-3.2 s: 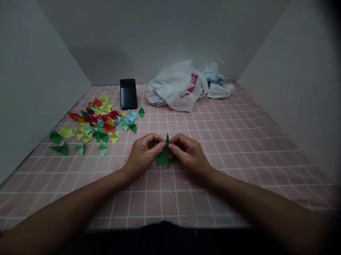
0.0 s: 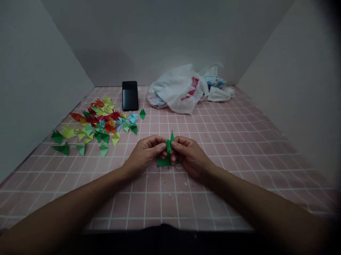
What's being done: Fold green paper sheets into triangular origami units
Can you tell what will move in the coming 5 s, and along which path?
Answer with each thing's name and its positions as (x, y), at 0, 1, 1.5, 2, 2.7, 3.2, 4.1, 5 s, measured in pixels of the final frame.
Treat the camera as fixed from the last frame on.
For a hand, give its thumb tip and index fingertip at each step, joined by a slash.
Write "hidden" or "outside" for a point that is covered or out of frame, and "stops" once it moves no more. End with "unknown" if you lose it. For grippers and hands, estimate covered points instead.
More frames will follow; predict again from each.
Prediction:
green folded origami paper: (169, 144) (169, 143) (169, 142) (169, 140) (168, 141) (167, 142) (157, 135) (168, 144)
left hand: (170, 145)/(168, 145) (171, 147)/(165, 151) (170, 148)/(164, 149) (168, 149)/(165, 151) (170, 147)/(165, 148) (168, 145)/(163, 149) (161, 135)/(155, 142) (169, 145)/(164, 149)
right hand: (169, 142)/(173, 149) (167, 146)/(171, 149) (166, 145)/(171, 149) (166, 145)/(171, 151) (165, 147)/(170, 154) (165, 150)/(171, 157) (163, 154)/(169, 160) (168, 147)/(170, 149)

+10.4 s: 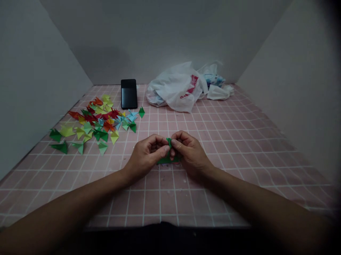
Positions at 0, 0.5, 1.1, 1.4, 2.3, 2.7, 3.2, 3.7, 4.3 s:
right hand: (170, 139)/(172, 142) (168, 144)/(173, 147) (168, 145)/(172, 149) (172, 139)/(176, 145) (172, 137)/(176, 146) (170, 139)/(175, 148) (169, 140)/(171, 148) stops

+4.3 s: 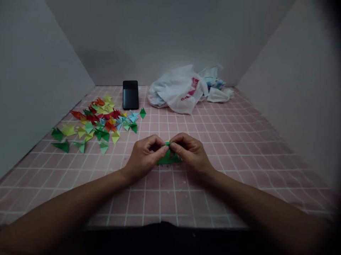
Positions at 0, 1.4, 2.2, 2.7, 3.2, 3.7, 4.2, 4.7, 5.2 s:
left hand: (168, 148)/(165, 151) (169, 145)/(169, 141) (168, 146)/(167, 146) (166, 146)/(161, 147) (169, 145)/(169, 137) (166, 143)/(167, 143) (167, 145)/(162, 138) (167, 146)/(165, 144) (167, 146)/(165, 147)
right hand: (169, 144)/(171, 148) (169, 143)/(172, 146) (167, 143)/(168, 148) (166, 144)/(168, 148) (168, 144)/(168, 150) (172, 137)/(172, 143) (170, 142)/(172, 146) stops

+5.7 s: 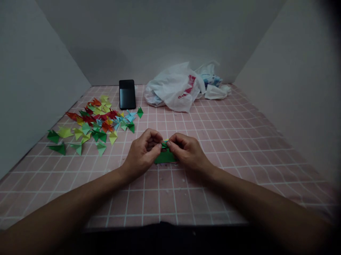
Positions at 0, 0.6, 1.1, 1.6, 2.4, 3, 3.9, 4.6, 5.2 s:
left hand: (162, 146)/(161, 141) (164, 147)/(162, 140) (164, 142)/(164, 140) (165, 144)/(165, 140) (168, 145)/(165, 144) (167, 145)/(165, 147) (166, 142)/(163, 143) stops
right hand: (167, 143)/(171, 150) (165, 143)/(170, 150) (166, 144)/(169, 149) (167, 143)/(170, 146) (166, 142)/(170, 145) (168, 144)/(171, 149) (168, 141)/(167, 144) stops

